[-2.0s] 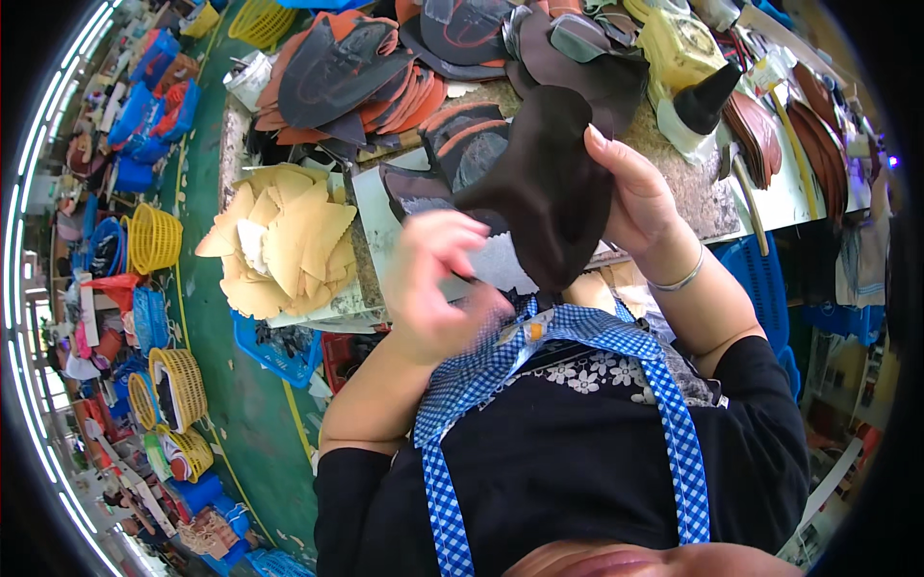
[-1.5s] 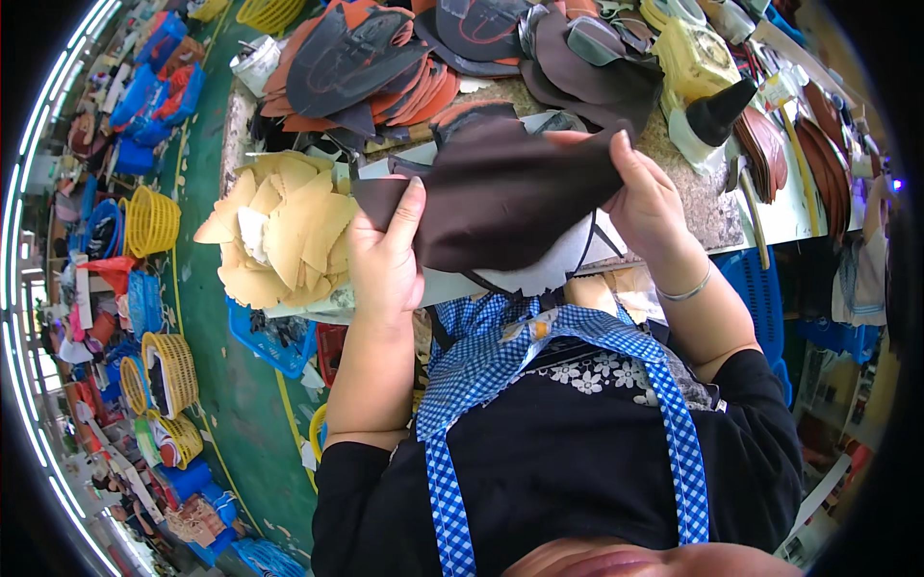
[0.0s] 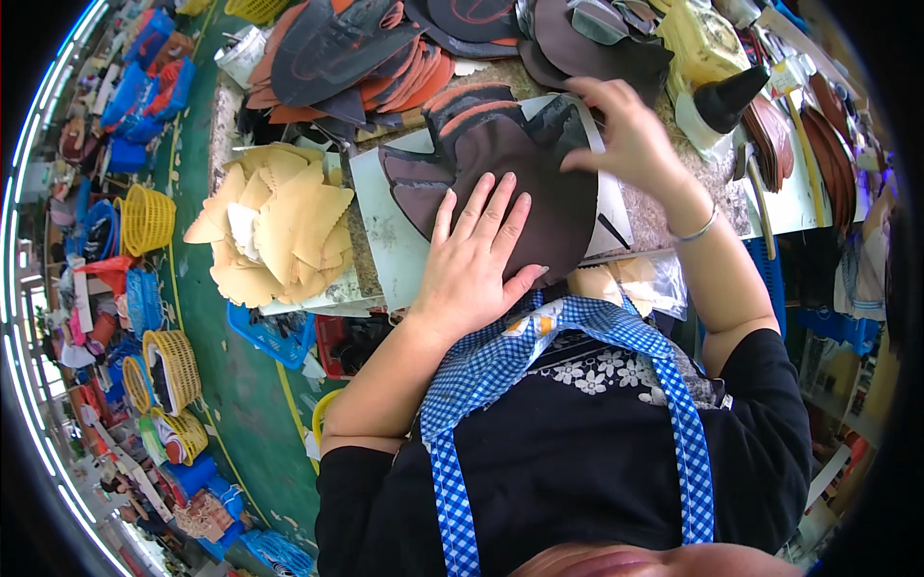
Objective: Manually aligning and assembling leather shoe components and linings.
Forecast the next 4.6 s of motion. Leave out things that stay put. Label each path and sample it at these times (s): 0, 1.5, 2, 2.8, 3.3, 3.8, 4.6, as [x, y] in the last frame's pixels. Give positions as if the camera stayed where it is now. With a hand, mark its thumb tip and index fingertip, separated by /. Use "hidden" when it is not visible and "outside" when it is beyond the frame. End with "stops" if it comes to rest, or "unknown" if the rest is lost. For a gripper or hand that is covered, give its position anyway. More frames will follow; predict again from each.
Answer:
black and orange leather shoe upper: [335, 50] [335, 50] [423, 74] [482, 199] [534, 271] stops
white serrated toe reinforcement: hidden hidden hidden [206, 231] [438, 140] [460, 155] [488, 144]
yellow backing paper: hidden hidden hidden hidden [438, 140] [460, 153] [488, 143]
left hand: [529, 265]/[522, 194] [479, 252]/[453, 186] [475, 179]/[494, 155] [205, 252]/[203, 250] [471, 201]/[450, 181] [494, 189]/[493, 175] [498, 204]/[504, 188]
right hand: [573, 155]/[576, 86] [491, 252]/[457, 154] [611, 119]/[535, 91] [506, 269]/[491, 196] [480, 208]/[454, 173] [511, 199]/[502, 180] [522, 209]/[518, 190]

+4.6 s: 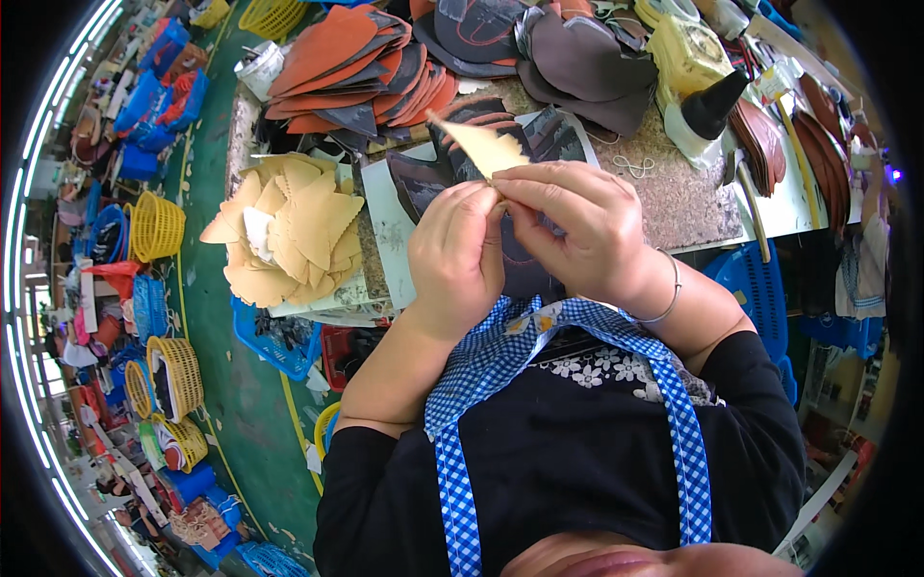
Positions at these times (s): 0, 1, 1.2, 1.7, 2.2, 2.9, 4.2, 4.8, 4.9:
white serrated toe reinforcement: [484, 149] [512, 163] [489, 208] [460, 230] [397, 227] [524, 257] [520, 242] stops
yellow backing paper: [484, 147] [520, 148] [548, 174] [629, 222] [642, 290] hidden hidden hidden hidden
dark brown fabric lining: [589, 61] [589, 61] [589, 61] [589, 61] [589, 61] [589, 61] [528, 159] [429, 158] [380, 162]
left hand: [493, 202]/[498, 188] [490, 208]/[479, 203] [468, 216]/[466, 210] [379, 238]/[402, 217] [431, 362]/[371, 238] [488, 253]/[456, 229] [514, 182]/[506, 136] [474, 191]/[476, 170] [458, 178]/[464, 155]
right hand: [515, 206]/[510, 187] [534, 158]/[524, 166] [556, 129]/[547, 129] [637, 144]/[631, 159] [639, 278]/[662, 261] [559, 251]/[571, 242] [543, 147]/[551, 115] [490, 144]/[467, 129] [487, 154]/[455, 138]

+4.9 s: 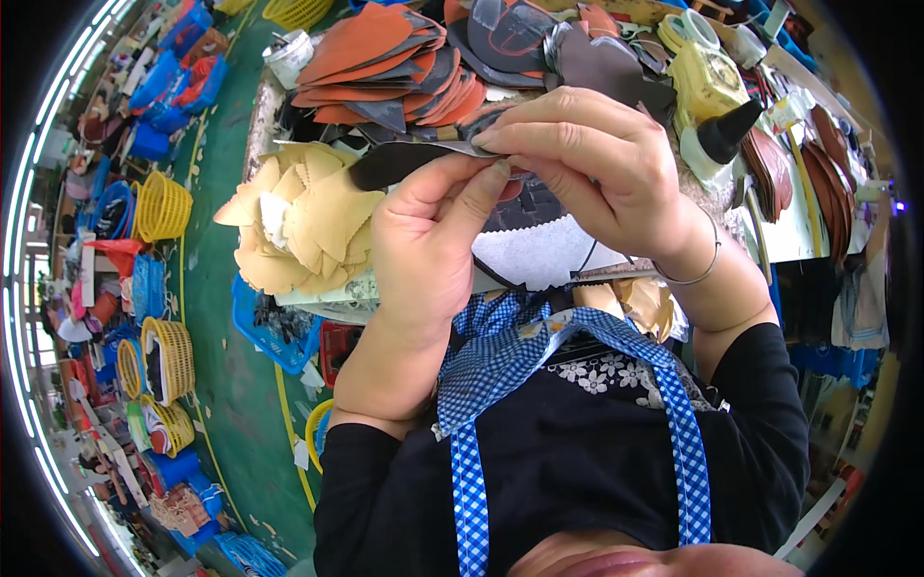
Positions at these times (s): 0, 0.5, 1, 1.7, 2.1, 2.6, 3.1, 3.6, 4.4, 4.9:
dark brown fabric lining: [419, 156] [427, 167] [447, 170] [545, 175] [514, 172] [463, 158] [475, 148] [459, 175] [563, 176] [504, 205]
clear plastic backing film: hidden hidden hidden [540, 144] [506, 140] [461, 114] [523, 163] [594, 159] hidden hidden
left hand: [499, 177]/[505, 156] [493, 171]/[500, 153] [500, 187]/[499, 171] [545, 177]/[509, 183] [509, 145]/[490, 168] [413, 135]/[455, 120] [392, 120]/[408, 114] [355, 138]/[366, 140] [623, 348]/[608, 239] [483, 206]/[478, 174]
right hand: [529, 158]/[503, 138] [524, 163]/[495, 138] [527, 177]/[516, 150] [532, 129]/[529, 122] [530, 143]/[529, 130] [488, 141]/[493, 136] [425, 181]/[420, 148] [657, 144]/[645, 141] [628, 149]/[577, 142] [600, 200]/[544, 158]

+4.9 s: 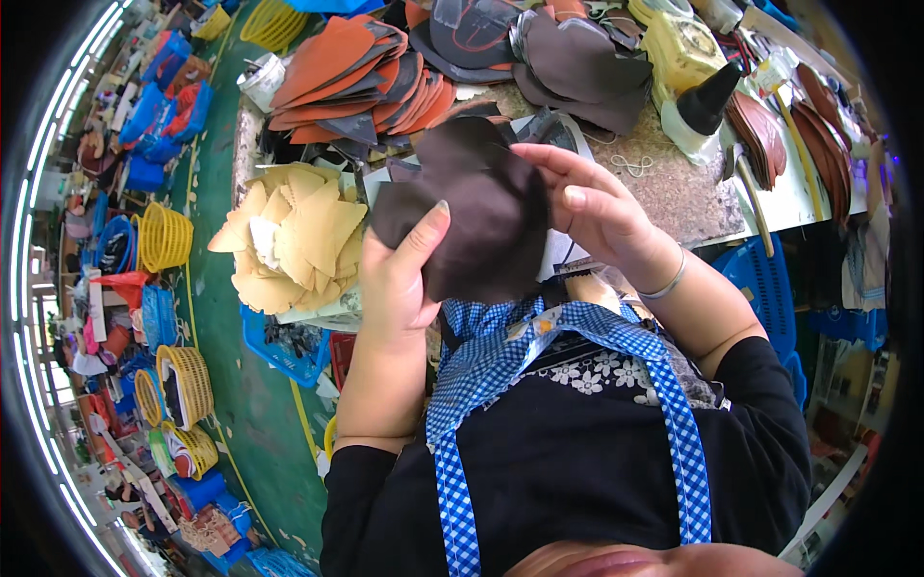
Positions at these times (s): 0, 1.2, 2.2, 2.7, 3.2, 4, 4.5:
dark brown fabric lining: [469, 209] [519, 264] [488, 198] [475, 201] stops
black and orange leather shoe upper: [329, 55] [329, 55] [329, 55] [329, 55] [330, 52] outside [518, 167]
left hand: [447, 213]/[442, 181] [463, 264]/[454, 254] [452, 215]/[423, 200] [538, 283]/[519, 194] [365, 88]/[344, 77] [420, 46]/[411, 35] [292, 143]/[265, 150]
right hand: [567, 191]/[510, 155] [585, 268]/[558, 223] [555, 204]/[519, 158] [570, 148]/[571, 82] [517, 301]/[476, 184] [458, 72]/[436, 71] [564, 169]/[569, 132]

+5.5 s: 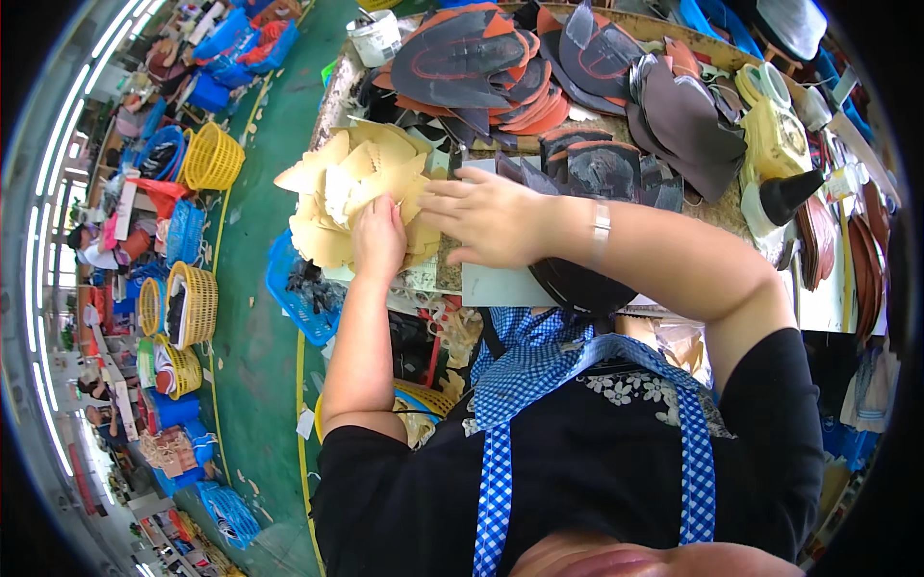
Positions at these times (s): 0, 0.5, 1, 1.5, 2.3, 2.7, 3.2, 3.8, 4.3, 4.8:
white serrated toe reinforcement: [387, 188] [399, 154] [541, 161] [584, 194] [599, 161] [607, 169] [608, 251] [650, 253] [611, 262] [598, 282]
yellow backing paper: hidden hidden hidden hidden [557, 157] [555, 152] [634, 249] [710, 225] hidden hidden
white serrated toe reinforcement: hidden [396, 210] [486, 208] [400, 199] stops
left hand: [398, 210]/[392, 199] [367, 200]/[366, 195] [465, 192]/[470, 182] [491, 196]/[502, 187] [589, 215]/[587, 202] [589, 212]/[584, 201] [527, 211]/[588, 202] [602, 261]/[562, 176] [555, 242]/[526, 204] [599, 291]/[605, 258]
right hand: [458, 255]/[434, 213] [411, 179]/[415, 150] [553, 251]/[523, 193] [586, 271]/[571, 231] [614, 220]/[617, 201] [623, 186]/[615, 182] [631, 196]/[609, 196] [658, 250]/[665, 235] [648, 246]/[677, 231] [681, 129]/[689, 132]

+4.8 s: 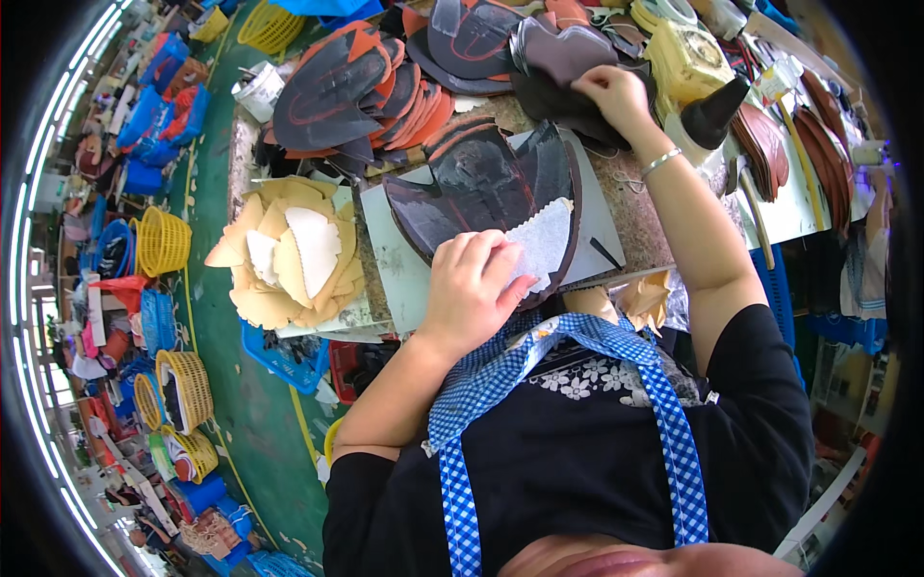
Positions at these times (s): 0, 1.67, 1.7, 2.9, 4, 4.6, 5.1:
dark brown fabric lining: [570, 69] [404, 213] [406, 214] [445, 192] [397, 249] [560, 207] [480, 227]
clear plastic backing film: hidden hidden hidden [447, 159] [646, 291] hidden hidden
left hand: [525, 278]/[518, 246] [447, 224]/[447, 207] [449, 226]/[448, 213] [410, 157]/[421, 166] [316, 161]/[354, 143] [508, 355]/[488, 276] [399, 213]/[405, 190]
right hand: [575, 83]/[586, 82] [478, 198]/[454, 187] [481, 197]/[460, 184] [484, 171]/[484, 160] [678, 283]/[680, 267] [619, 143]/[540, 144] [576, 164]/[524, 163]

